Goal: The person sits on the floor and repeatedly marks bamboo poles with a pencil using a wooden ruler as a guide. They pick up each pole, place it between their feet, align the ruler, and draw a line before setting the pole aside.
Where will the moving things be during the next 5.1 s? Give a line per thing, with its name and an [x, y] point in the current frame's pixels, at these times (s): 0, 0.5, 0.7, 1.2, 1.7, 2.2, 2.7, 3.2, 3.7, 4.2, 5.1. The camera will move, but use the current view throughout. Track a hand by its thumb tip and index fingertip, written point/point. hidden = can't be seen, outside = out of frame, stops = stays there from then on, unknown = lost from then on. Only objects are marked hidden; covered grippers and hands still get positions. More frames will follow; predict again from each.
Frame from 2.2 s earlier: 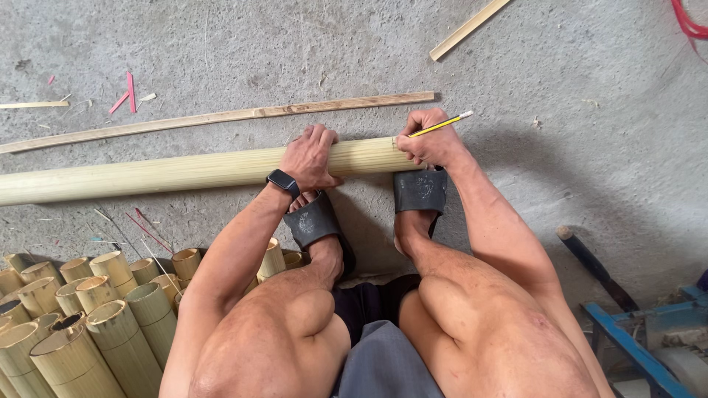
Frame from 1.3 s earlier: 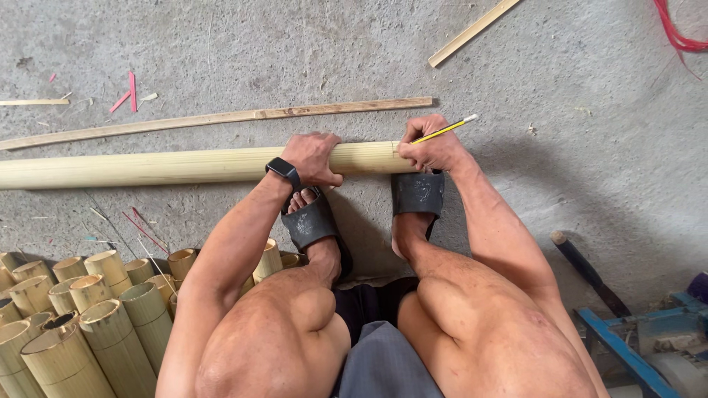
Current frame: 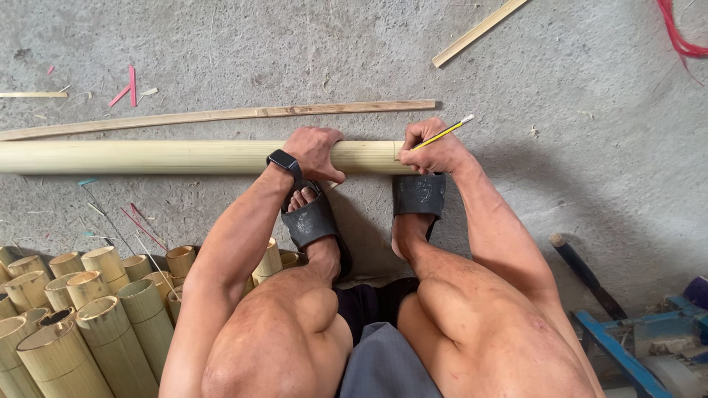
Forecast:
yellow pencil: [440, 134] [440, 132] [444, 131] [447, 135] [459, 144] [460, 144] [451, 146] [443, 150] [450, 160] [472, 156] [505, 54]
greenish bamboo pole: [210, 157] [211, 155] [212, 151] [212, 147] [175, 147] [30, 243] outside hidden hidden hidden outside
pale yellow bamboo pole: hidden hidden hidden hidden hidden hidden hidden outside outside outside [437, 65]
left hand: [341, 177]/[337, 142] [342, 173]/[337, 140] [346, 175]/[340, 133] [345, 166]/[341, 135] [333, 156]/[343, 121] [154, 171]/[142, 128] outside [54, 109]/[16, 66] outside [448, 18]/[459, 26] [389, 176]/[384, 125]
right hand: [403, 155]/[410, 156] [401, 154]/[409, 156] [402, 142]/[412, 144] [404, 146]/[412, 148] [409, 127]/[416, 133] [406, 122]/[411, 126] [399, 133]/[406, 133] [417, 132]/[405, 146] [445, 147]/[437, 138] [464, 151]/[451, 149] [459, 64]/[434, 40]

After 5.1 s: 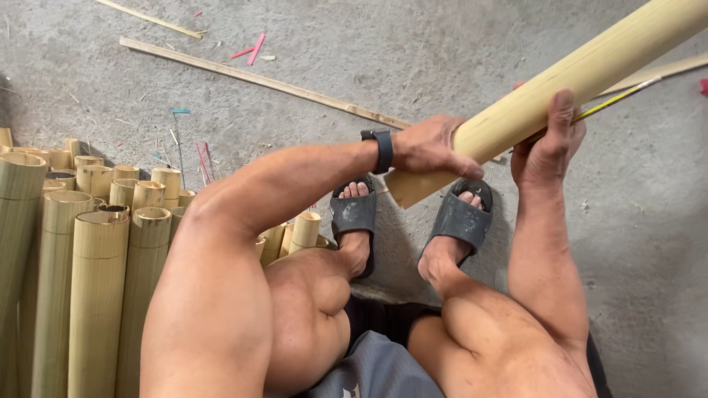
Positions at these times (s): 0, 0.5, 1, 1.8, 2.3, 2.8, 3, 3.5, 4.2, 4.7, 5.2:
yellow pencil: [603, 105] [561, 138] [491, 174] [540, 161] [519, 188] [526, 184] [522, 183] [509, 168] [546, 175] [550, 183] [535, 185]
pale yellow bamboo pole: [559, 88] [531, 74] [396, 169] [395, 159] [391, 147] [391, 147] [393, 150] [404, 148] [364, 133] stops
long wooden ruler strip: [293, 91] [293, 91] [293, 91] [321, 105] [335, 111] [337, 109] [343, 114] [381, 120] [375, 113] [358, 125] [359, 128]
left hand: [476, 176]/[475, 144] [396, 60]/[389, 38] [313, 105]/[317, 112] [264, 101]/[208, 95] [259, 84]/[211, 59] [258, 79]/[219, 59] [255, 77]/[227, 65] [254, 80]/[220, 62] [381, 151]/[400, 133] [320, 150]/[338, 127] [319, 149]/[338, 125]
right hand: [568, 100]/[543, 87] [499, 161]/[513, 127] [472, 188]/[485, 190] [530, 191]/[532, 165] [505, 192]/[507, 175] [514, 193]/[516, 176] [511, 190]/[514, 176] [505, 173]/[511, 169] [528, 166]/[524, 160] [508, 178]/[508, 177] [496, 182]/[505, 186]

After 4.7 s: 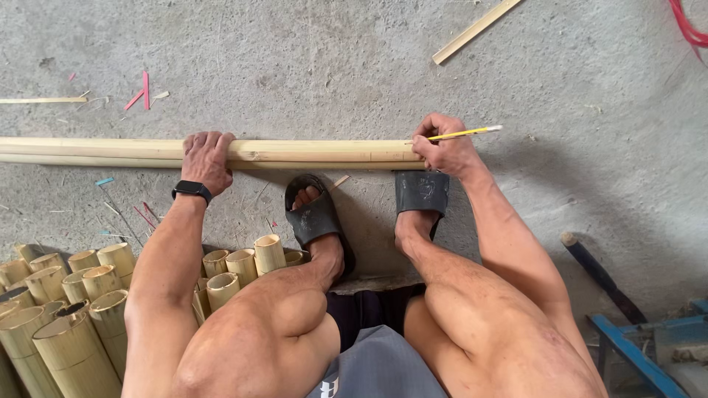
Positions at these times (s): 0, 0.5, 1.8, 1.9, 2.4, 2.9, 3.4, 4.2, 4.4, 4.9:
yellow pencil: [460, 134] [449, 137] [450, 146] [450, 144] stops
pale yellow bamboo pole: [238, 163] [235, 162] [223, 162] [223, 160] [222, 159] [222, 158] [222, 153] [220, 163] [222, 160] [222, 154]
long wooden ruler strip: [227, 149] [235, 148] [217, 103] stops
left hand: [225, 169]/[231, 138] [224, 169]/[231, 137] [344, 175]/[350, 145] [342, 175]/[348, 144] [344, 171]/[344, 139] [347, 174]/[343, 139] [358, 174]/[347, 139] [356, 183]/[351, 142] [355, 174]/[350, 144] [355, 169]/[353, 143]
right hand: [417, 141]/[417, 139] [410, 146]/[420, 147] [409, 150]/[417, 151] [410, 150]/[417, 152] [408, 147]/[416, 149] [410, 149]/[417, 151] stops

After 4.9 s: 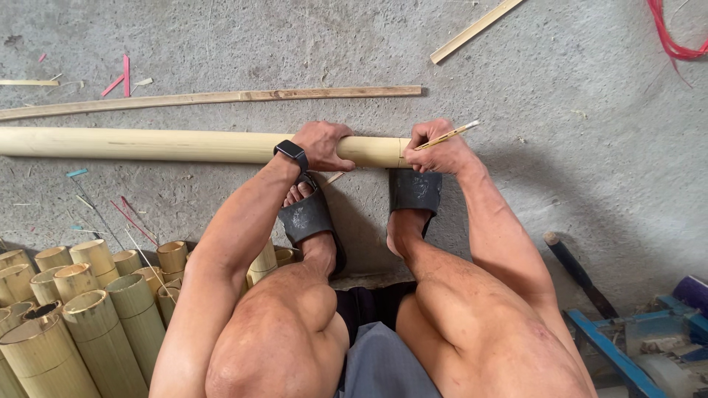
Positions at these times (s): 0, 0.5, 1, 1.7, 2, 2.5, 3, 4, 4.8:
yellow pencil: [445, 137] [450, 135] [472, 134] [465, 134] [456, 135] [455, 122] [467, 133] [590, 77] outside
pale yellow bamboo pole: [210, 147] [203, 141] [107, 157] outside outside outside hidden hidden hidden
left hand: [350, 164]/[347, 137] [353, 167]/[347, 132] [238, 141]/[236, 106] outside [5, 352]/outside [22, 357]/outside unknown
right hand: [407, 149]/[414, 151] [406, 146]/[414, 148] [418, 127]/[423, 135] [415, 137]/[421, 142] [408, 139]/[413, 143] [408, 130]/[413, 131] [423, 136]/[427, 138] [551, 62]/[538, 72] outside/[522, 16]

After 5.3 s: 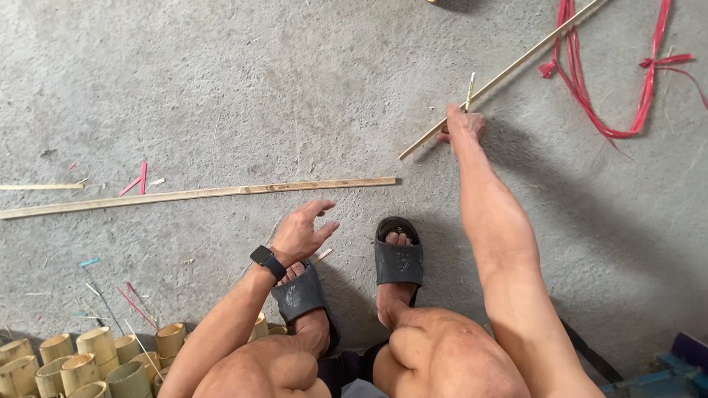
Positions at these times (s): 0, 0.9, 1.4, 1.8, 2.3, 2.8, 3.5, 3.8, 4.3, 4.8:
yellow pencil: [469, 94] [369, 174] [354, 180] [330, 180] [389, 181] [408, 189] [408, 186] [400, 182] [335, 207] [435, 219]
long wooden ruler strip: [199, 193] [199, 193] [199, 193] [199, 195] [333, 190] [326, 195] [321, 198] [309, 200] [260, 206] [224, 237]
pale flat bamboo strip: [503, 74] [480, 107] [387, 177] [358, 205] [341, 199] [325, 198] [320, 204] [308, 205] [260, 210] [227, 240]
left hand: [336, 225]/[332, 204] [337, 212]/[325, 190] [161, 249]/[158, 244] [155, 224]/[144, 222] [153, 223]/[135, 225] [141, 218]/[119, 213] [117, 217]/[100, 216] [96, 218]/[86, 216] [266, 207]/[266, 202] [201, 237]/[204, 237]
right hand: [448, 112]/[448, 123] [378, 178]/[383, 172] [372, 191]/[379, 184] [347, 180]/[347, 168] [412, 189]/[397, 176] [410, 197]/[404, 185] [408, 199]/[408, 186] [397, 201]/[404, 197] [341, 213]/[346, 201] [402, 222]/[402, 224]

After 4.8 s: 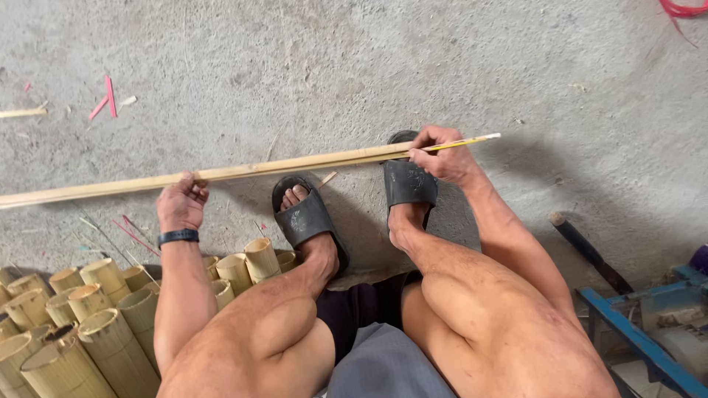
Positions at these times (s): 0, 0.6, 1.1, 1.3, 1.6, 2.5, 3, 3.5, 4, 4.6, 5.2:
yellow pencil: [456, 143] [427, 146] [437, 147] [434, 144] [426, 146] [419, 147] [453, 122] [388, 155] [341, 169] [391, 163] [396, 175]
long wooden ruler strip: [210, 175] [214, 177] [212, 177] [212, 178] [210, 165] [210, 163] [138, 189] [155, 191] [168, 175] [273, 162] [273, 176]
pale flat bamboo strip: [210, 180] [213, 182] [214, 185] [215, 188] [214, 186] [214, 185] [131, 207] outside hidden hidden hidden
left hand: [187, 175]/[190, 174] [182, 177]/[185, 178] [240, 178]/[234, 195] [332, 186]/[325, 169] [330, 178]/[327, 161] [324, 171]/[327, 162] [242, 195]/[243, 170] outside [89, 105]/[46, 68] outside outside
right hand: [415, 148]/[415, 151] [395, 158]/[403, 155] [393, 153]/[401, 154] [392, 152]/[400, 153] [390, 155]/[397, 155] [390, 159]/[397, 157] [414, 90]/[404, 94] [362, 140]/[355, 134] [351, 157]/[353, 151] [411, 160]/[413, 156] [411, 169]/[418, 169]

